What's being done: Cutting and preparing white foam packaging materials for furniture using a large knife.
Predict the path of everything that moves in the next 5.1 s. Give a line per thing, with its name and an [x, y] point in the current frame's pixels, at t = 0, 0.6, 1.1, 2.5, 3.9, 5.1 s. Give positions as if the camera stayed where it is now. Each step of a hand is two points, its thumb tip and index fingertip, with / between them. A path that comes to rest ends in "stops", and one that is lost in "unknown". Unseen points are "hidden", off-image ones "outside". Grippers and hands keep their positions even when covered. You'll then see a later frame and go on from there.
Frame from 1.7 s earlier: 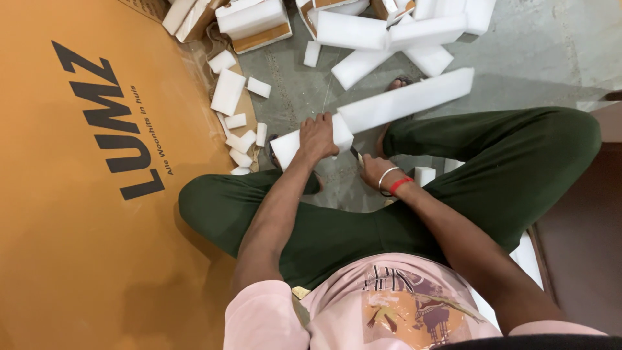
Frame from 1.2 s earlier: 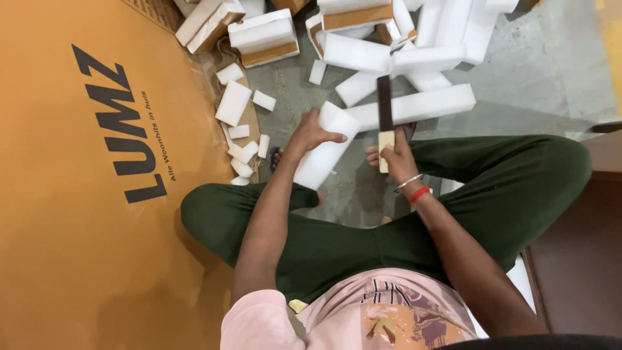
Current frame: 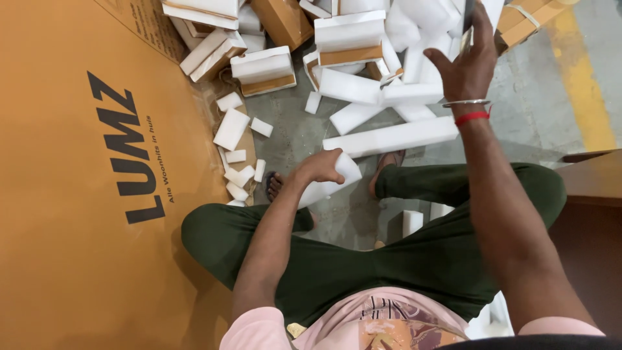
large knife with taped handle: [468, 21] [375, 148] [442, 98] [464, 79] [433, 86] [478, 94]
white foam block: [330, 178] [343, 186] [415, 136] [410, 116] [390, 132] [393, 121]
long white foam strip: [391, 138] [391, 138] [367, 140] [387, 108] [400, 104] [454, 62]
left hand: [340, 182]/[340, 155] [358, 185]/[358, 159] [324, 157]/[318, 151] [339, 127]/[341, 104] [357, 169]/[352, 116] [356, 159]/[349, 120]
right hand: [420, 63]/[459, 24] [369, 176]/[374, 148] [439, 137]/[455, 113] [454, 117]/[459, 102] [433, 122]/[426, 108] [435, 111]/[454, 102]

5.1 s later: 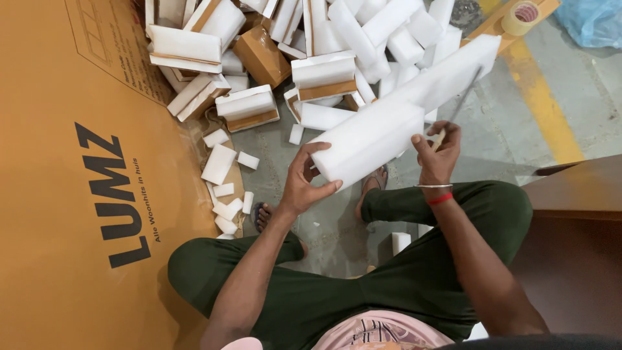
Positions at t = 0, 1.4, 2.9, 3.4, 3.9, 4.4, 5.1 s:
large knife with taped handle: [451, 119] [375, 163] [336, 169] [335, 165] [330, 156] [339, 174] [341, 186]
white foam block: [374, 148] [341, 196] [280, 177] [283, 176] [290, 185] [290, 187] [297, 190]
long white foam strip: [423, 95] [375, 105] [352, 136] [356, 138] [362, 146] [364, 149] [370, 153]
left hand: [341, 186]/[332, 149] [356, 191]/[338, 154] [315, 179]/[309, 146] [315, 179]/[311, 150] [321, 182]/[319, 158] [323, 185]/[321, 162] [330, 192]/[324, 165]
right hand: [413, 136]/[429, 126] [352, 183]/[372, 149] [349, 200]/[347, 184] [348, 198]/[351, 187] [344, 189]/[349, 183] [353, 207]/[359, 200] [352, 210]/[355, 201]

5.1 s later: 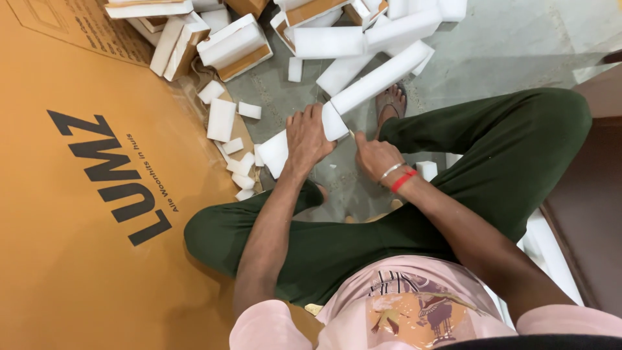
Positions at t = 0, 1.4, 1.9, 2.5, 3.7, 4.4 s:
large knife with taped handle: [346, 127] [371, 83] [373, 77] [371, 89] [427, 16] [417, 13]
white foam block: [296, 141] [314, 132] [330, 144] [310, 145] [396, 78] [384, 78]
long white foam strip: [377, 81] [354, 94] [354, 94] [354, 94] [354, 94] [333, 105]
white foam block: hidden [331, 101] [349, 111] [358, 145] hidden hidden
left hand: [333, 137]/[321, 107] [330, 130]/[304, 92] [339, 139]/[325, 103] [327, 135]/[309, 101] [319, 118]/[301, 122] [323, 116]/[311, 117]
right hand: [361, 151]/[364, 141] [372, 128]/[374, 116] [360, 121]/[362, 100] [373, 124]/[383, 109] [420, 72]/[438, 38] [420, 68]/[435, 34]

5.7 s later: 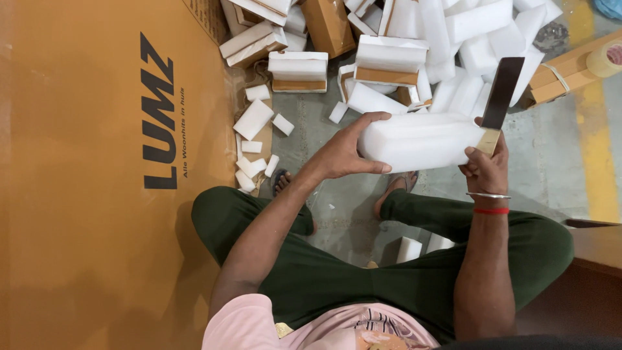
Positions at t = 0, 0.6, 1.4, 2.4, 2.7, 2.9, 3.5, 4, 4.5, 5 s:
large knife with taped handle: [500, 105] [505, 104] [523, 113] [531, 113] [529, 114] [529, 115] [539, 123] [492, 114] [450, 122] [419, 165]
white foam block: [420, 147] [420, 144] [427, 149] [427, 146] [432, 150] [431, 146] [436, 146] [401, 161] [373, 171] [345, 151]
long white foam strip: [420, 121] [423, 116] [462, 111] [463, 110] [471, 113] [471, 110] [464, 113] [436, 125] [418, 134] [387, 127]
left hand: [388, 174]/[387, 115] [382, 172]/[390, 117] [378, 168]/[389, 122] [377, 169]/[388, 122] [378, 169]/[387, 122] [379, 168]/[385, 121] [389, 170]/[386, 120] [383, 182]/[376, 131] [392, 184]/[382, 129] [369, 169]/[364, 120]
right hand: [468, 151]/[476, 122] [467, 150]/[482, 120] [468, 156]/[494, 125] [469, 152]/[501, 123] [479, 153]/[500, 126] [483, 154]/[495, 125] [483, 149]/[513, 131] [433, 156]/[480, 127] [403, 164]/[442, 131] [419, 175]/[424, 158]

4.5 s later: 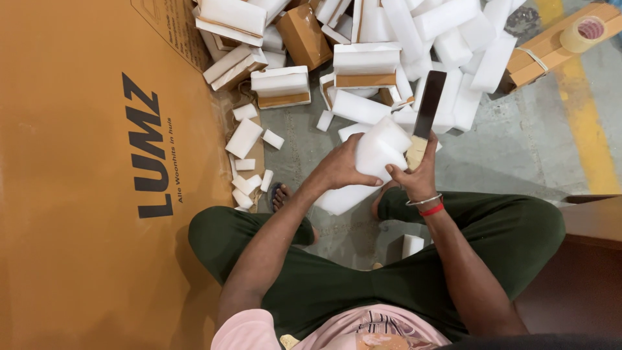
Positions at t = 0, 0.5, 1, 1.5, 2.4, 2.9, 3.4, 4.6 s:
large knife with taped handle: [426, 117] [404, 162] [373, 149] [371, 156] [361, 130] [360, 140] [365, 154] [420, 131]
white foam block: [360, 175] [330, 159] [319, 158] [317, 157] [316, 157] [315, 155] [316, 154] [323, 151]
long white foam strip: [384, 136] [361, 130] [354, 134] [352, 133] [347, 134] [342, 132] stops
left hand: [378, 185]/[362, 133] [356, 173]/[344, 127] [345, 171]/[343, 131] [341, 169]/[344, 129] [341, 164]/[346, 128] [340, 165]/[344, 127] [342, 168]/[341, 125] [342, 171]/[343, 123]
right hand: [388, 164]/[420, 126] [404, 172]/[407, 155] [381, 185]/[385, 169] [379, 197]/[383, 175] [373, 169]/[380, 164] [373, 178]/[377, 173] [377, 191]/[382, 187] [403, 168]/[407, 153]

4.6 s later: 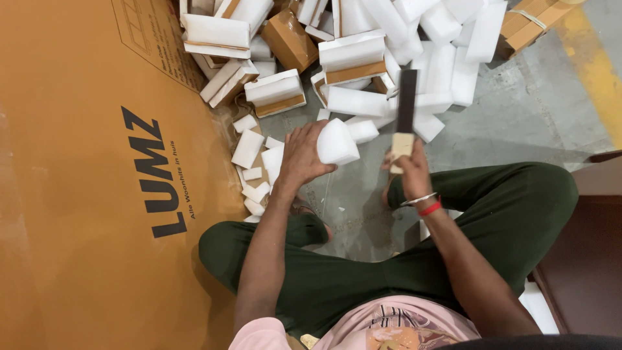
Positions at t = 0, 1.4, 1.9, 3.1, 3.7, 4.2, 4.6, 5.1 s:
large knife with taped handle: [405, 117] [392, 117] [393, 125] [386, 130] [450, 110] [545, 178] [492, 265] hidden
white foam block: [311, 153] [321, 148] [344, 176] [355, 185] [366, 169] [335, 166] [330, 181] [331, 157]
long white foam strip: [328, 127] [345, 129] [366, 148] [426, 73] stops
small white foam offcut: [362, 131] [340, 161] stops
left hand: [333, 170]/[326, 122] [333, 155]/[313, 106] [351, 188]/[353, 132] [358, 187]/[354, 159] [369, 180]/[361, 152] [341, 174]/[335, 143] [334, 188]/[329, 163] [339, 165]/[326, 138]
right hand: [395, 157]/[397, 140] [368, 156]/[371, 139] [378, 170]/[376, 141] [381, 168]/[387, 151] [440, 148]/[439, 134] [536, 206]/[535, 193] [491, 280]/[493, 277] [440, 300]/[461, 289]

